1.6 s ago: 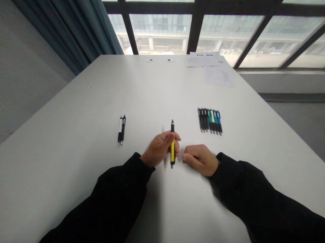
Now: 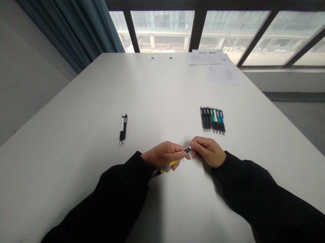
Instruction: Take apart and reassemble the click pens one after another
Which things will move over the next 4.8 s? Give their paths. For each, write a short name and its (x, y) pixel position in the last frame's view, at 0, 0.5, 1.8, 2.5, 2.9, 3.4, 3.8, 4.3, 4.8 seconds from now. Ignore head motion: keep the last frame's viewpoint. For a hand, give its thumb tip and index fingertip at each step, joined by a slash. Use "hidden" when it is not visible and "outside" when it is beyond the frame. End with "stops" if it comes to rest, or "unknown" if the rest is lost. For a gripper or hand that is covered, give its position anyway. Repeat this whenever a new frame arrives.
yellow click pen barrel: (173, 163) (173, 163) (172, 160) (170, 155) (170, 160) (166, 163) stops
small metal spring: hidden hidden hidden hidden hidden (197, 142) (193, 146) (190, 151) hidden
left hand: (189, 154)/(190, 161) (190, 154)/(191, 155) (185, 151)/(188, 153) (183, 142)/(184, 148) (186, 148)/(187, 156) (185, 149)/(181, 154) (183, 147)/(180, 152) stops
right hand: (191, 144)/(193, 153) (191, 149)/(189, 141) (190, 149)/(192, 145) (189, 150)/(187, 144) (190, 147)/(187, 143) (198, 139)/(201, 142) (193, 148)/(199, 152) (191, 156)/(193, 147) (193, 154)/(193, 147)

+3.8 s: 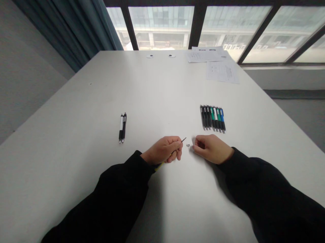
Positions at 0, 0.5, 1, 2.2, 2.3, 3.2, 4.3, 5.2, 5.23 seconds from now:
yellow click pen barrel: (166, 160) (166, 160) (166, 159) (170, 159) (169, 158) (177, 158) (175, 158) (177, 149) (177, 149)
thin ink refill: (183, 140) (183, 140) (183, 139) (209, 139) (209, 145) (204, 153) (203, 153) (212, 129) (212, 128)
left hand: (183, 145)/(180, 151) (183, 145)/(180, 151) (183, 145)/(180, 150) (186, 145)/(188, 146) (185, 142)/(185, 140) (171, 126)/(165, 135) (181, 150)/(171, 148) (185, 145)/(186, 148) (186, 145)/(186, 148)
right hand: (193, 147)/(200, 150) (192, 155)/(193, 145) (193, 152)/(193, 146) (212, 121)/(217, 127) (203, 131)/(213, 135) (211, 133)/(222, 144) (199, 150)/(207, 149) (215, 124)/(218, 126) (215, 124)/(218, 126)

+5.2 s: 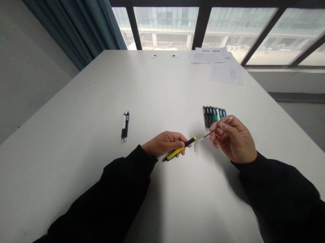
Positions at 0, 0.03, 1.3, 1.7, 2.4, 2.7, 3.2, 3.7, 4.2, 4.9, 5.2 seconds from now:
silver pen tip cone: (190, 146) (190, 146) (190, 146) (190, 146) hidden hidden hidden (200, 137) (198, 141) hidden hidden
small metal spring: (195, 148) (195, 148) (195, 148) (197, 145) (201, 137) (199, 140) hidden hidden hidden hidden hidden
thin ink refill: (215, 130) (215, 129) (199, 138) hidden hidden hidden hidden hidden hidden hidden hidden
right hand: (219, 125)/(221, 127) (219, 125)/(221, 127) (199, 142)/(196, 139) (194, 150)/(193, 144) (205, 138)/(206, 135) (202, 141)/(203, 138) (192, 151)/(188, 142) (202, 138)/(200, 135) (198, 143)/(196, 140) (196, 145)/(200, 149) (197, 143)/(201, 150)

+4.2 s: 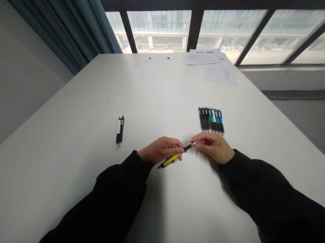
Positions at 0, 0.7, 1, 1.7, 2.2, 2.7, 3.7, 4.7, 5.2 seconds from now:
yellow click pen barrel: (176, 156) (174, 158) (175, 157) (174, 158) (174, 158) (184, 135) (179, 147) (190, 124) (198, 119)
silver pen tip cone: (193, 144) hidden hidden hidden hidden hidden (183, 170) hidden hidden
left hand: (186, 151)/(184, 155) (186, 153)/(184, 156) (186, 153)/(184, 157) (186, 156)/(184, 157) (186, 156)/(183, 158) (180, 144)/(184, 133) (185, 144)/(183, 123) (178, 132)/(172, 120) (179, 135)/(176, 129)
right hand: (193, 146)/(192, 143) (192, 148)/(197, 152) (192, 146)/(197, 152) (191, 149)/(199, 158) (190, 147)/(197, 157) (202, 130)/(205, 148) (183, 154)/(183, 156) (194, 139)/(199, 144) (198, 131)/(203, 136)

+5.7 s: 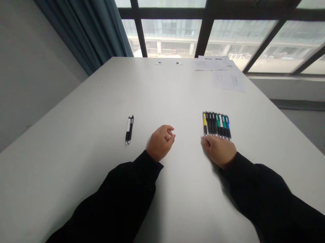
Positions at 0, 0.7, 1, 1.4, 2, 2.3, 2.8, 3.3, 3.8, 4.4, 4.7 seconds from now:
black click pen: (131, 130) (133, 127) (168, 133) (182, 135) (186, 133) (186, 133) (187, 134) (187, 134) (187, 135) stops
left hand: (173, 136)/(173, 131) (134, 132)/(133, 135) (161, 138)/(161, 138) (175, 138)/(171, 133) (171, 134)/(169, 132) (170, 134)/(169, 133) (171, 133)/(169, 135) (170, 133)/(170, 138) (171, 132)/(170, 141) (170, 131)/(166, 144) (169, 131)/(165, 146)
right hand: (204, 138)/(209, 146) (198, 144)/(206, 151) (199, 142)/(200, 132) (200, 138)/(201, 136) (205, 134)/(206, 134) (205, 134)/(206, 133) (205, 133)/(205, 134) (206, 133)/(206, 137) (206, 133)/(208, 141) (206, 133)/(209, 145) (206, 133)/(210, 147)

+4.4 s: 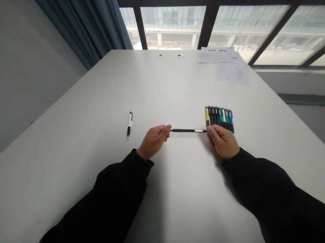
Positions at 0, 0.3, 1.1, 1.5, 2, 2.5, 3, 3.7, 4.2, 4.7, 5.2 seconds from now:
black click pen: (188, 130) (188, 132) (189, 133) (190, 132) (190, 130) (190, 129) (189, 129) (180, 133) (171, 160) stops
left hand: (171, 125)/(168, 138) (171, 125)/(166, 141) (171, 126)/(166, 143) (172, 127)/(169, 140) (173, 127)/(172, 137) (175, 130)/(172, 131) (174, 131)/(172, 130) (169, 123)/(169, 122) (191, 151)/(187, 150) (192, 156)/(186, 157) (190, 153)/(187, 161)
right hand: (208, 127)/(211, 140) (208, 127)/(212, 141) (210, 127)/(211, 143) (210, 127)/(211, 140) (210, 127)/(211, 139) (210, 127)/(210, 134) (209, 128)/(210, 133) (194, 147)/(197, 150) (191, 149)/(197, 159) (191, 147)/(199, 159) (191, 151)/(191, 159)

